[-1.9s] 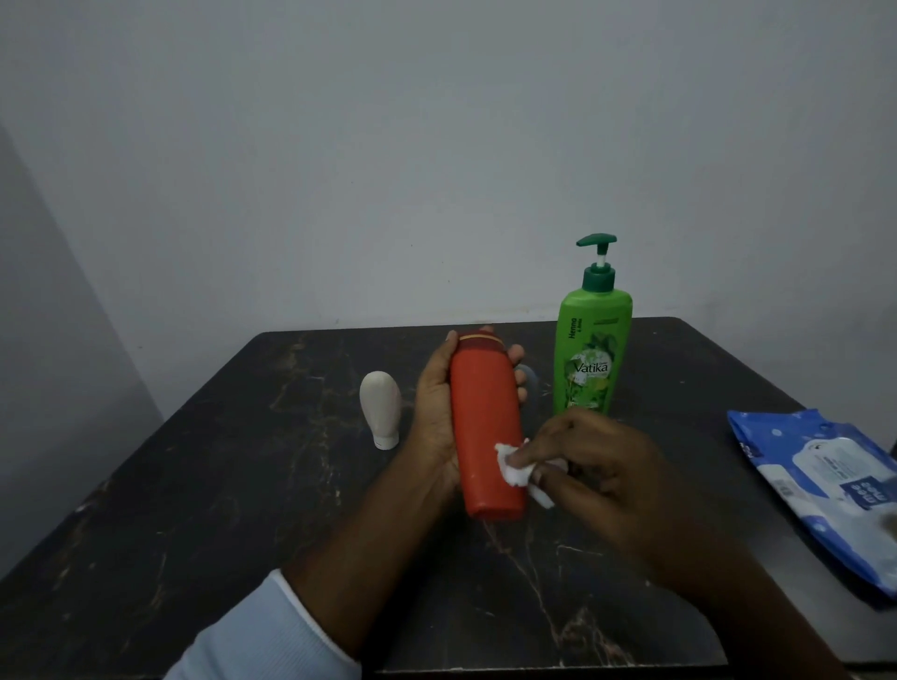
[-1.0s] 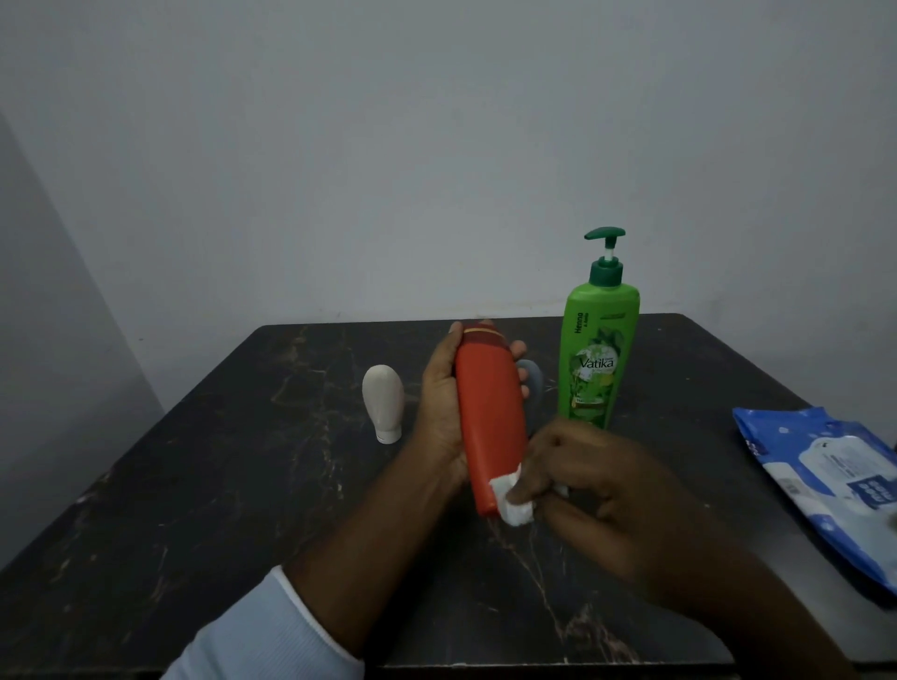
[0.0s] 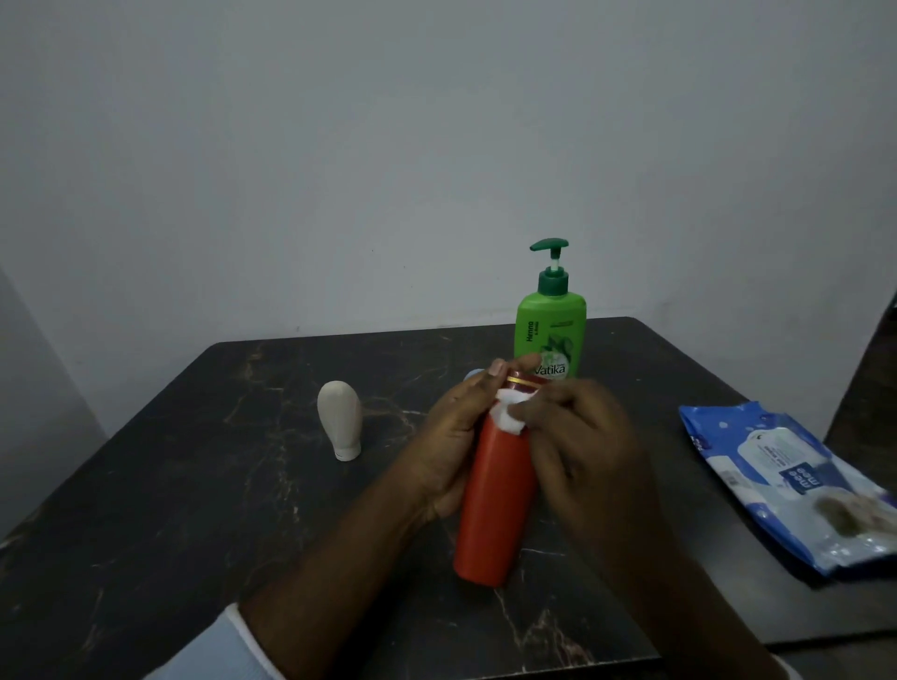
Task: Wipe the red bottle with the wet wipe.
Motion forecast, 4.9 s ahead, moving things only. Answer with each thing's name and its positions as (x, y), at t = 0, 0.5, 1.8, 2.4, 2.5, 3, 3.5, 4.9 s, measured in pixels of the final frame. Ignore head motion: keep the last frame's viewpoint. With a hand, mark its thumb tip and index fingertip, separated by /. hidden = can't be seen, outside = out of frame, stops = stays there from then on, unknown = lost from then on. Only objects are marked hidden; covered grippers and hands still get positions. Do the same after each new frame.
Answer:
red shampoo bottle: (500, 480) (501, 468) (476, 456) (466, 449) (461, 439) (476, 452) (491, 474) (501, 475)
white wet wipe: (510, 411) (549, 410) (480, 447) (496, 439) (486, 458) (484, 457) (502, 406) (549, 391)
left hand: (504, 366)/(530, 366) (488, 363)/(518, 359) (483, 354)/(518, 352) (470, 353)/(512, 364) (458, 348)/(509, 366) (472, 349)/(514, 351) (505, 374)/(531, 378) (507, 365)/(550, 372)
right hand: (538, 418)/(519, 402) (546, 409)/(545, 398) (497, 460)/(482, 447) (511, 449)/(493, 441) (504, 466)/(480, 462) (502, 460)/(483, 454) (527, 416)/(513, 406) (565, 407)/(554, 389)

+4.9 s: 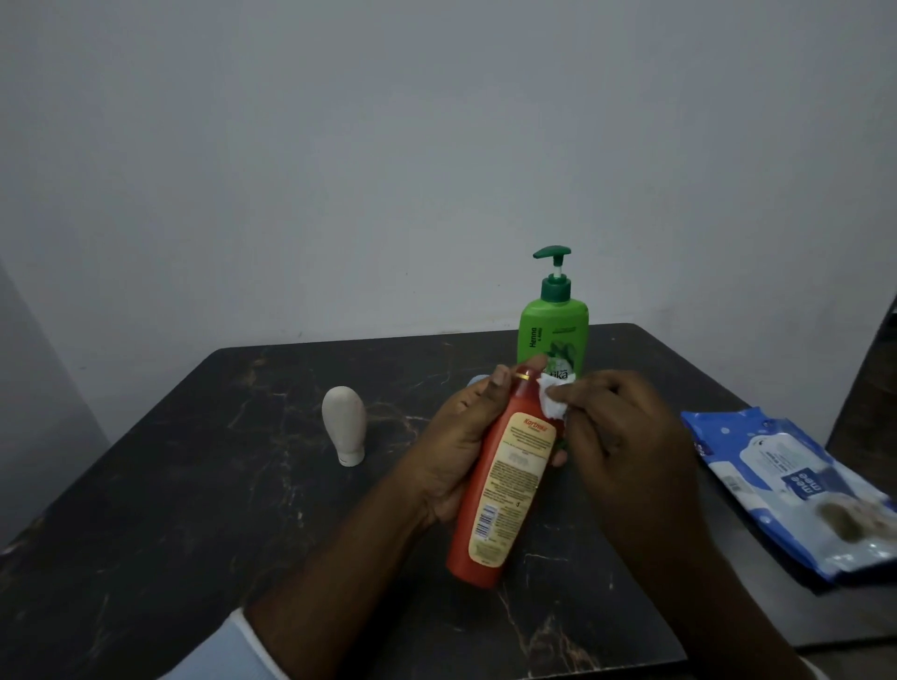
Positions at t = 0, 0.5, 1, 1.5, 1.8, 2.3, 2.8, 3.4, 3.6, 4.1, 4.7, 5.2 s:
red shampoo bottle: (506, 478) (494, 479) (455, 427) (442, 395) (441, 395) (441, 399) (442, 399) (448, 393) (499, 421) (520, 454) (530, 463) (537, 464)
white wet wipe: (554, 395) (541, 405) (481, 471) (480, 421) (450, 442) (448, 446) (462, 437) (533, 408) (582, 377) (567, 375) stops
left hand: (511, 369)/(553, 377) (507, 368)/(532, 391) (433, 337)/(462, 372) (436, 344)/(460, 352) (434, 353)/(458, 367) (437, 357)/(460, 371) (439, 358)/(464, 371) (462, 347)/(489, 353) (525, 403)/(519, 366) (549, 443)/(556, 418) (542, 418)/(567, 403) (552, 426)/(575, 391)
right hand: (569, 411)/(559, 394) (556, 412)/(544, 391) (497, 476)/(474, 462) (497, 447)/(492, 423) (451, 472)/(446, 434) (453, 473)/(445, 439) (467, 462)/(458, 437) (547, 412)/(535, 392) (594, 386)/(585, 356) (582, 394)/(573, 377) stops

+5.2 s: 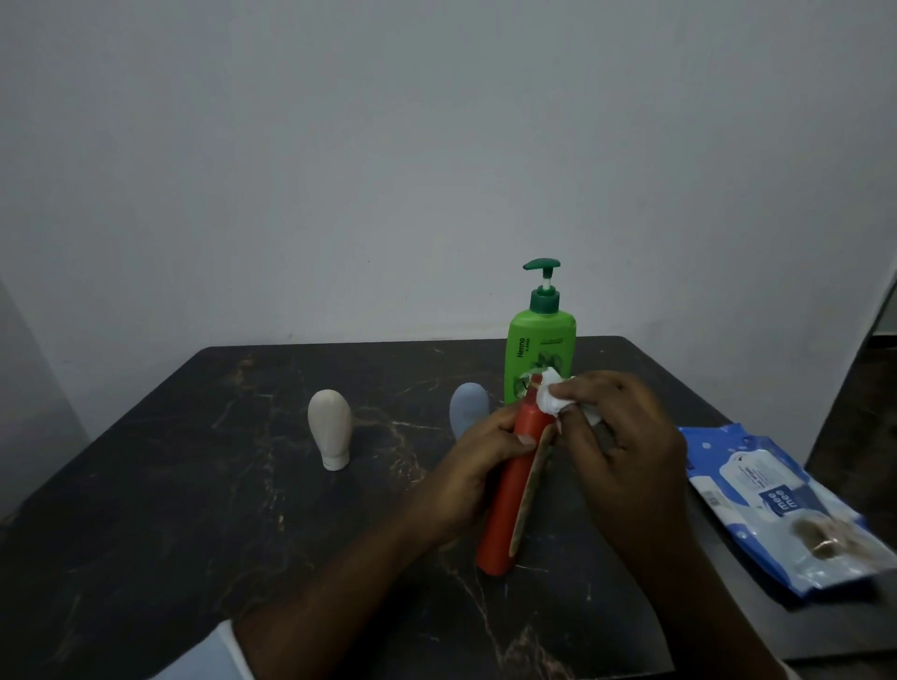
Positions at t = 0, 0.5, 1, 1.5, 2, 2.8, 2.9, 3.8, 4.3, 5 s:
red shampoo bottle: (520, 474) (525, 472) (521, 480) (518, 469) (524, 468) (512, 455) (512, 456) (506, 459) (510, 458) (479, 448)
white wet wipe: (552, 393) (535, 407) (536, 402) (528, 407) (549, 398) (523, 431) (527, 433) (514, 446) (520, 439) (604, 391)
left hand: (536, 436)/(560, 402) (556, 461)/(543, 407) (555, 466)/(544, 397) (548, 463)/(555, 393) (558, 462)/(542, 377) (521, 489)/(548, 425) (522, 491)/(547, 427) (526, 478)/(551, 424) (527, 480)/(552, 419) (492, 459)/(517, 386)
right hand: (571, 411)/(563, 389) (563, 419)/(550, 402) (568, 419)/(551, 397) (555, 423)/(546, 400) (568, 416)/(561, 391) (557, 431)/(528, 409) (555, 433)/(528, 413) (538, 451)/(517, 431) (541, 446)/(523, 425) (636, 389)/(608, 376)

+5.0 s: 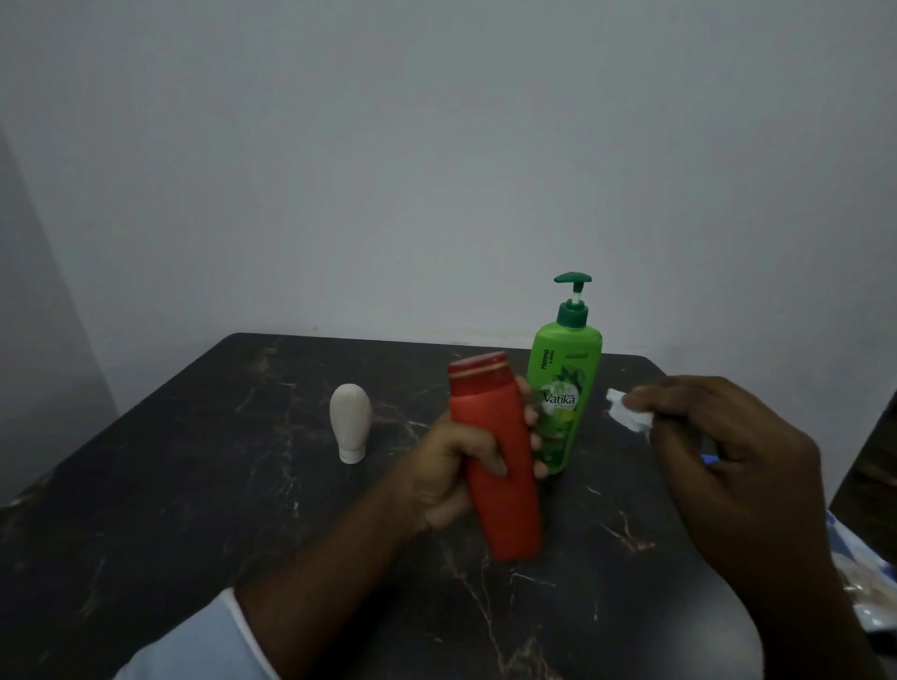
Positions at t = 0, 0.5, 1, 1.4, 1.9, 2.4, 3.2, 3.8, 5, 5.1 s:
red shampoo bottle: (498, 456) (480, 449) (481, 454) (497, 488) (464, 445) (422, 406) (427, 395) stops
white wet wipe: (629, 411) (489, 462) (516, 471) (502, 432) (453, 563) (552, 471) stops
left hand: (509, 468)/(540, 398) (489, 381)/(515, 394) (461, 348)/(525, 403) (491, 376)/(558, 420) (438, 337)/(511, 397) (399, 321)/(456, 359) (455, 367)/(425, 352) (454, 373)/(424, 346) (458, 371)/(410, 334) (458, 367)/(404, 326)
right hand: (663, 411)/(635, 396) (518, 479)/(493, 452) (541, 476)/(510, 457) (525, 459)/(509, 427) (466, 564)/(442, 560) (573, 471)/(549, 450) (580, 489)/(554, 466) stops

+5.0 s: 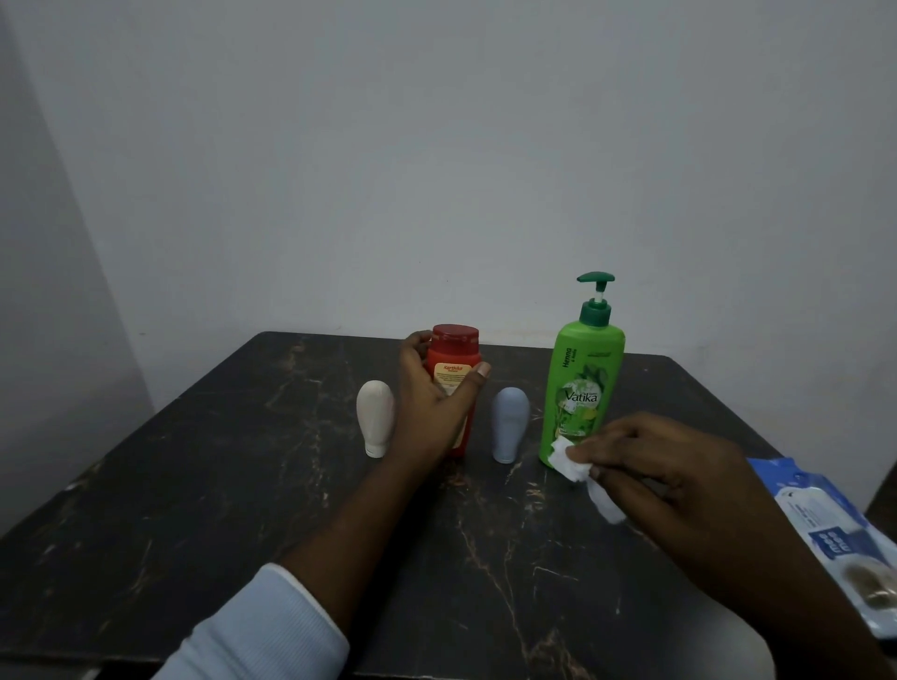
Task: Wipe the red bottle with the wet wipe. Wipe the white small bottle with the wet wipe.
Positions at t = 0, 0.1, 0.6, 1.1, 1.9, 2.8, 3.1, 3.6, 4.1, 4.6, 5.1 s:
white wet wipe: (575, 464) (575, 462) (586, 455) (594, 454) (701, 378) (587, 400) (636, 392) (612, 400) (636, 393) (595, 405) (579, 413)
small white bottle: (376, 418) (376, 418) (376, 418) (380, 420) (647, 394) (615, 381) (590, 406) (577, 419) (588, 420) (576, 424) (575, 420)
left hand: (482, 368)/(435, 332) (482, 364)/(429, 325) (334, 301)/(333, 279) (396, 461)/(346, 358) (611, 420)/(583, 346) (587, 428)/(555, 400) (561, 445)/(531, 413) (554, 455)/(539, 418) (555, 460)/(533, 428) (556, 466)/(531, 434) (551, 465)/(528, 435)
right hand: (605, 485)/(578, 461) (608, 482)/(581, 460) (614, 466)/(590, 452) (629, 464)/(597, 442) (733, 387)/(734, 358) (615, 431)/(603, 402) (664, 416)/(661, 379) (635, 426)/(632, 397) (660, 421)/(658, 395) (620, 436)/(612, 407) (610, 443)/(599, 415)

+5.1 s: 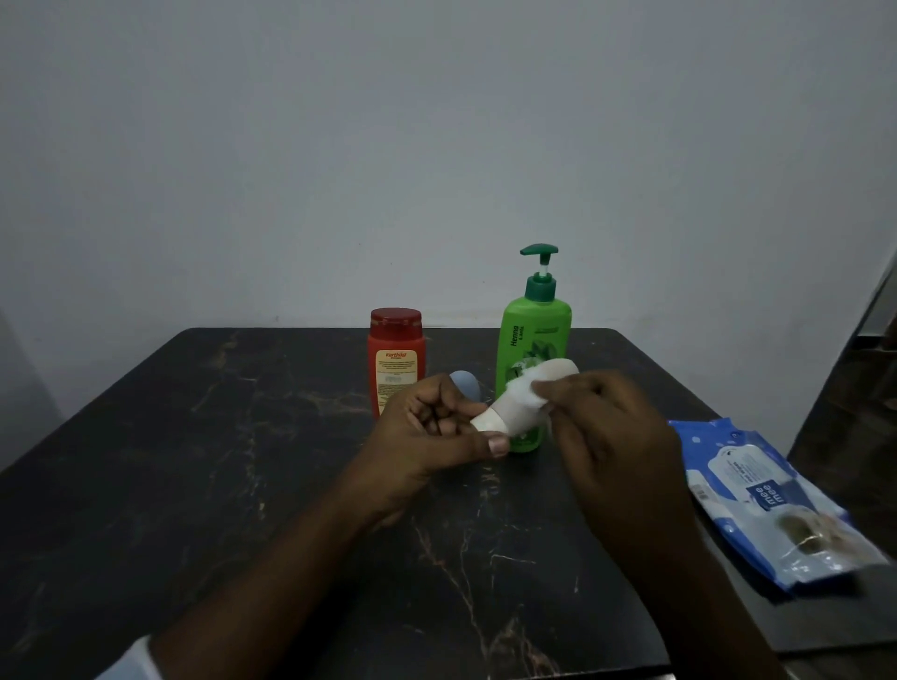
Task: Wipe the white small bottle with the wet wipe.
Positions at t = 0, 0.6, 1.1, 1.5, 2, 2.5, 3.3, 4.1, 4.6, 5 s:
white wet wipe: (527, 393) (551, 376) (505, 401) (506, 402) (516, 397) (548, 392) (496, 421) (516, 415) (587, 402) (528, 442)
small white bottle: (523, 400) (523, 407) (520, 400) (520, 402) (520, 403) (518, 414) (501, 427) (512, 419) (527, 393) (519, 377)
left hand: (500, 450)/(475, 419) (503, 454)/(482, 423) (495, 455)/(470, 419) (494, 457)/(469, 419) (489, 455)/(468, 421) (485, 457)/(468, 425) (487, 447)/(470, 423) (486, 452)/(470, 426) (495, 431)/(465, 410) (486, 411)/(459, 401)
right hand: (559, 421)/(547, 392) (578, 410)/(569, 380) (535, 425)/(525, 400) (534, 430)/(520, 400) (543, 425)/(535, 397) (572, 420)/(562, 394) (518, 451)/(503, 423) (546, 439)/(524, 410) (592, 384)/(593, 359) (532, 418)/(522, 413)

